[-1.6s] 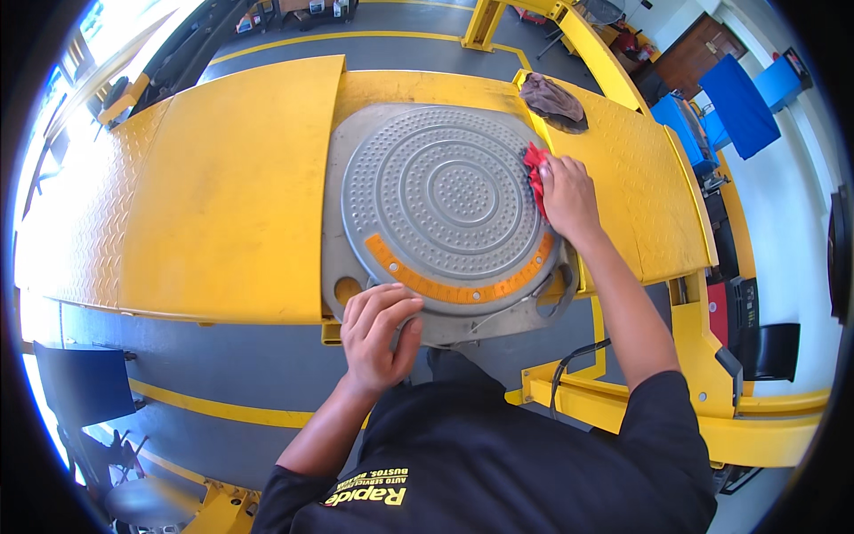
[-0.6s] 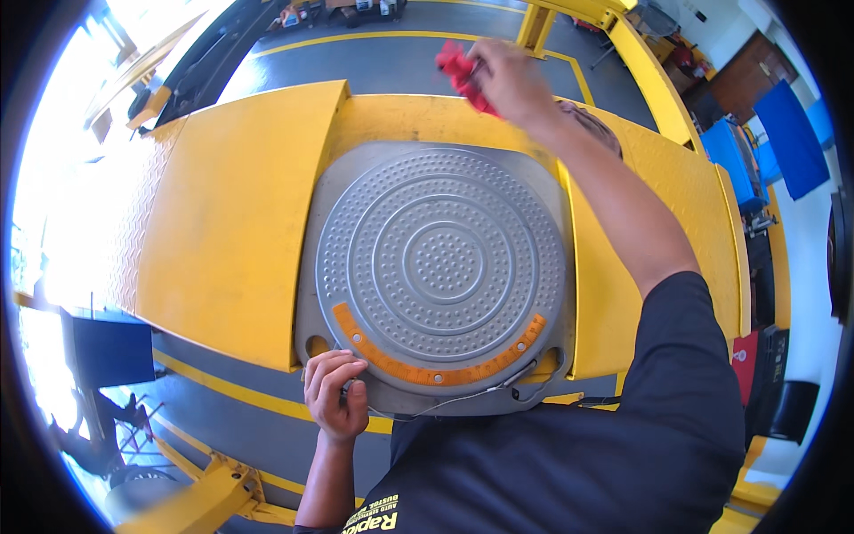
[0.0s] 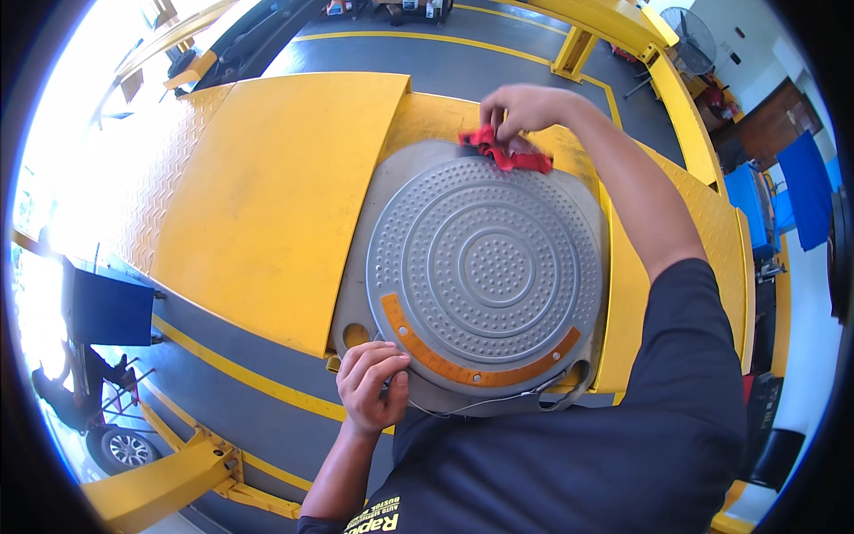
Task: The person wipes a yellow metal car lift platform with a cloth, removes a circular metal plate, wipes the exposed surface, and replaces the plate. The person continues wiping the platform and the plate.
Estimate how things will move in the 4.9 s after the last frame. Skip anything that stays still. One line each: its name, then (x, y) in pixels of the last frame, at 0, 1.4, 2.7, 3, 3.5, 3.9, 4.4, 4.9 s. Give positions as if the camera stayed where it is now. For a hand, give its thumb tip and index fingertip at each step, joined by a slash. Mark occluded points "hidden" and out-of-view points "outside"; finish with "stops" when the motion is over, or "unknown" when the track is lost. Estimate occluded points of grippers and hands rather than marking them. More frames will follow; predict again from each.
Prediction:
red and black cloth: (504, 151) (428, 197) (604, 247) (436, 403) (517, 156) (400, 316) (408, 235) (427, 441)
left hand: (400, 368)/(401, 358) (370, 359)/(378, 347) (329, 410)/(335, 405) (316, 414)/(322, 410) (327, 427)/(333, 420) (357, 436)/(363, 428) (371, 433)/(379, 425) (371, 433)/(380, 425)
right hand: (502, 123)/(489, 113) (436, 224)/(426, 196) (587, 253)/(595, 247) (440, 376)/(444, 358) (480, 150)/(496, 138) (404, 338)/(393, 314) (379, 214)/(391, 189) (426, 442)/(404, 410)

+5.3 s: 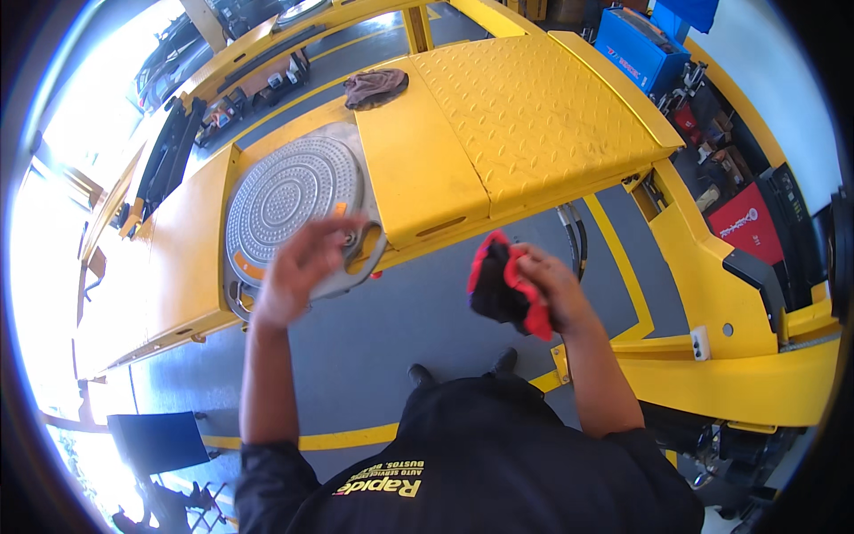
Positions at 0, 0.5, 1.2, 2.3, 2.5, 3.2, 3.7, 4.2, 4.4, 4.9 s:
red and black cloth: (507, 286) (571, 256) (585, 207) (589, 271) (581, 274) (596, 288) (618, 262) (647, 243) (651, 256) (650, 218)
brown rag: (375, 88) (375, 88) (414, 156) (419, 111) (417, 60) (452, 59) (535, 123) (592, 152) (529, 66) (598, 129)
left hand: (344, 254)/(354, 221) (387, 64)/(378, 57) (439, 176)/(454, 152) (431, 125)/(445, 101) (428, 55)/(424, 46) (467, 73)/(469, 65) (542, 140)/(561, 125) (597, 173)/(614, 147) (544, 81)/(549, 68) (613, 152)/(614, 121)
right hand: (519, 260)/(500, 256) (590, 228)/(569, 227) (599, 174)/(570, 186) (609, 252)/(587, 249) (603, 260)/(585, 254) (620, 276)/(604, 267) (639, 250)/(622, 241) (664, 237)/(647, 233) (668, 249)/(652, 244) (669, 204)/(645, 195)

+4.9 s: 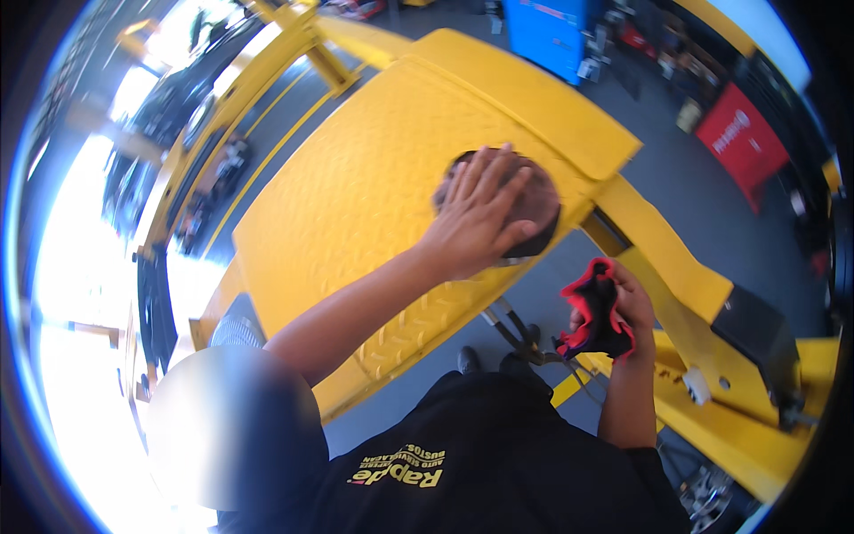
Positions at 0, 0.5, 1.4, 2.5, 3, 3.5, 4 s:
red and black cloth: (596, 312) (374, 317) (330, 327) (262, 203) (273, 195) (320, 144) (333, 205)
brown rag: (499, 204) (421, 250) (549, 175) (490, 192) (500, 191) (482, 200) (481, 182)
left hand: (530, 229)/(525, 170) (334, 315)/(335, 282) (342, 331)/(329, 280) (281, 203)/(279, 186) (270, 186)/(266, 191) (332, 141)/(316, 123) (349, 213)/(345, 174)
right hand: (624, 290)/(592, 268) (400, 275)/(380, 246) (535, 145)/(540, 119) (464, 193)/(482, 161) (464, 189)/(478, 160) (446, 200)/(461, 165) (446, 189)/(456, 149)

